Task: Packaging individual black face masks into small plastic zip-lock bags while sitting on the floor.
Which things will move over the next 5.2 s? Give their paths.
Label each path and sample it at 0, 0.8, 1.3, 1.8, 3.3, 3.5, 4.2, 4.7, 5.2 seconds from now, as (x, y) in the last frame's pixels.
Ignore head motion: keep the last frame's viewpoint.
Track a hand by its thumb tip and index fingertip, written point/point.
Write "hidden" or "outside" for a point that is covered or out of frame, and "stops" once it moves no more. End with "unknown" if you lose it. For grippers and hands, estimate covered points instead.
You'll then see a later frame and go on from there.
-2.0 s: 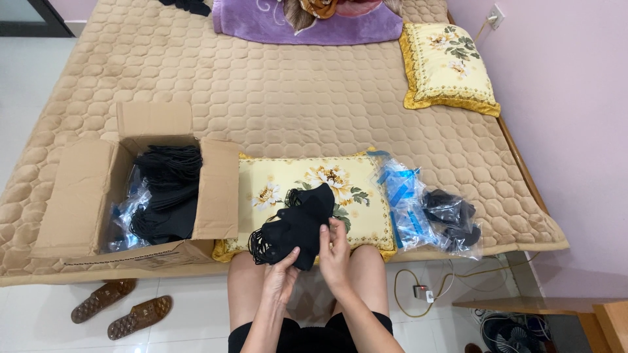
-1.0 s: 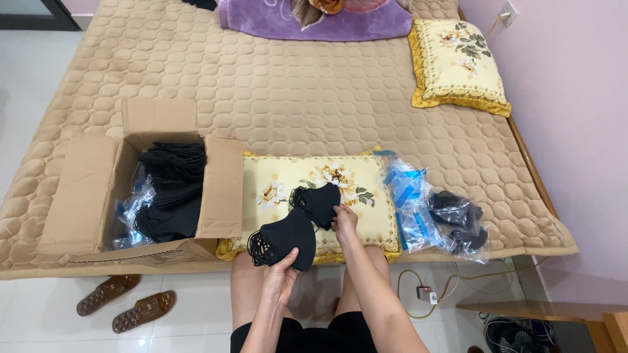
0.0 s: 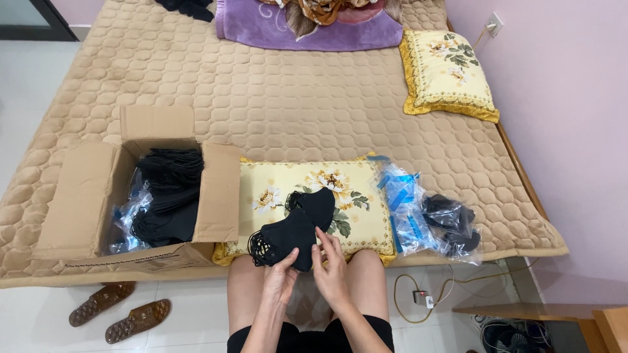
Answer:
black face mask: (291, 238) (295, 237) (295, 237) (299, 234) (313, 203) stops
black face mask: hidden hidden hidden hidden (287, 238) (288, 238) (288, 237) (290, 235) (312, 220)
right hand: (314, 248)/(314, 230) (310, 251)/(314, 244) (312, 252)/(316, 244) (322, 245)/(325, 239) (326, 216)/(328, 208) (318, 231)/(314, 228) (304, 255)/(307, 244) (314, 247)/(312, 240) (334, 227)/(331, 222)

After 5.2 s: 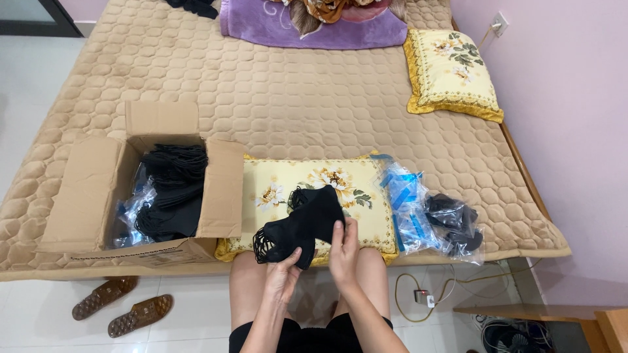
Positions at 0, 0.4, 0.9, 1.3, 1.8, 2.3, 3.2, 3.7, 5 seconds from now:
black face mask: (316, 218) (325, 185) (318, 202) (317, 203) (318, 202) (318, 202) (318, 202) hidden hidden
black face mask: hidden (290, 236) (287, 236) (289, 235) (291, 236) (290, 236) (306, 223) (323, 184) (315, 203)
right hand: (338, 225)/(335, 220) (342, 192)/(338, 189) (331, 206)/(332, 206) (328, 213)/(338, 201) (313, 245)/(312, 230) (310, 250)/(312, 233) (323, 230)/(323, 227) (336, 188)/(336, 192) (325, 211)/(336, 204)

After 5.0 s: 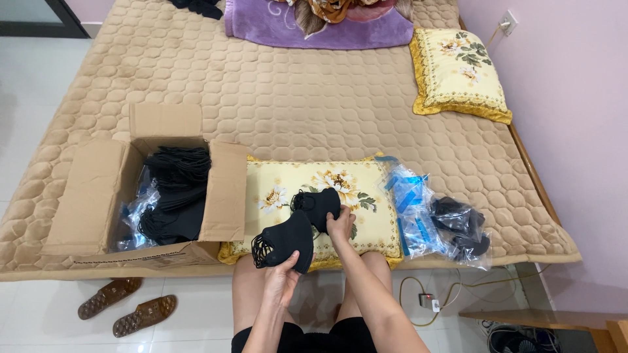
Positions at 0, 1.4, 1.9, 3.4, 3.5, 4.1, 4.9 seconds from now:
black face mask: (290, 241) (295, 240) (296, 239) (316, 206) stops
black face mask: hidden hidden hidden (287, 243) (287, 243) (295, 243) (300, 240)
right hand: (330, 214)/(342, 206) (311, 266)/(318, 241) (309, 257)/(313, 249) (329, 209)/(331, 210) (328, 209)/(332, 210) (330, 241)/(328, 236) (317, 253)/(319, 233)

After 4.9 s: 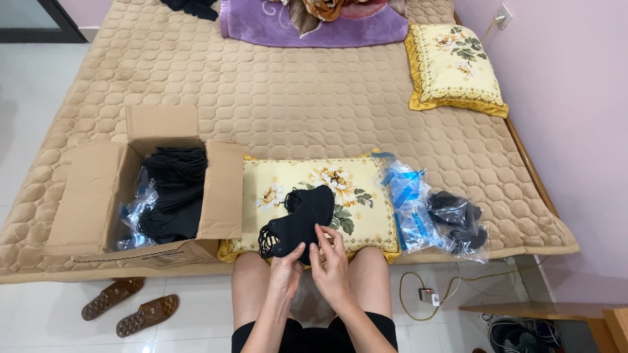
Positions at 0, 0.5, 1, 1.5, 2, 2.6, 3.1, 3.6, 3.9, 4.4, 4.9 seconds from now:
black face mask: (294, 232) (296, 234) (298, 237) (332, 181) (315, 203) (318, 200) (318, 200) (318, 200) (318, 200) hidden hidden
black face mask: hidden hidden hidden (287, 241) (283, 240) (291, 233) (289, 233) (290, 231) (300, 216) (320, 176) (314, 201)
left hand: (302, 247)/(300, 237) (302, 248)/(301, 239) (304, 253)/(304, 243) (290, 255)/(287, 243) (287, 253)/(283, 238) (295, 248)/(290, 232) (296, 248)/(294, 238) (297, 250)/(294, 237) (295, 251)/(293, 238) (288, 251)/(285, 237) (288, 249)/(285, 237)
right hand: (312, 247)/(314, 227) (310, 252)/(320, 227) (321, 237)/(322, 234) (350, 185)/(349, 182) (334, 203)/(334, 202) (322, 227)/(316, 221) (301, 251)/(306, 226) (310, 236)/(314, 230) (318, 223)/(322, 217) (337, 178)/(336, 175) (328, 200)/(329, 202)

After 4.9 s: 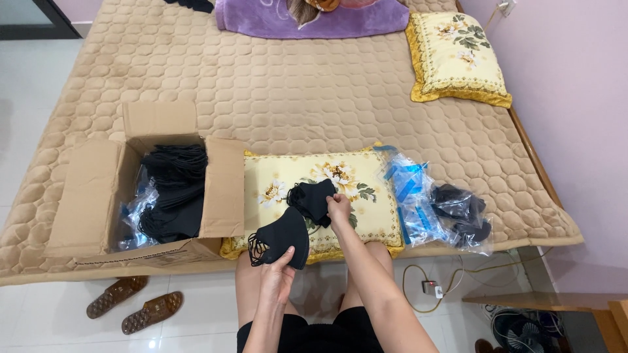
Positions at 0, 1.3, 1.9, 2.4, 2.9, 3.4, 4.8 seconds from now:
black face mask: (286, 237) (293, 241) (291, 242) (303, 232) (329, 177) (313, 197) (313, 198)
left hand: (290, 250)/(287, 237) (299, 249)/(295, 233) (300, 249)/(297, 235) (302, 251)/(300, 237) (290, 253)/(289, 241) stops
right hand: (329, 197)/(331, 199) (311, 246)/(314, 223) (311, 245)/(313, 230) (323, 229)/(325, 221) (345, 180)/(342, 176) (331, 197)/(331, 195) (330, 203)/(336, 202)

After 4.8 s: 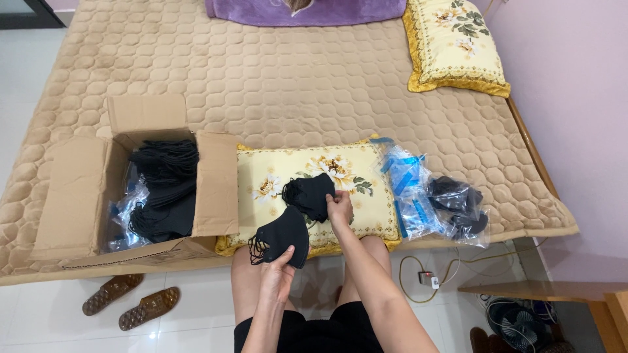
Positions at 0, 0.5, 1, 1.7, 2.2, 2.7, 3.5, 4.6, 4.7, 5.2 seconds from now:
black face mask: (286, 235) (285, 236) (286, 236) (288, 231) (290, 232) (289, 230) (304, 209) (313, 191) (313, 191) (307, 179)
right hand: (329, 196)/(335, 195) (322, 196)/(338, 189) (319, 199)/(330, 196) (322, 200)/(325, 194) (307, 243)/(312, 219) (304, 246)/(310, 221) (322, 214)/(327, 208) (328, 189)/(331, 189) (328, 189)/(331, 188) (322, 178)/(322, 178)

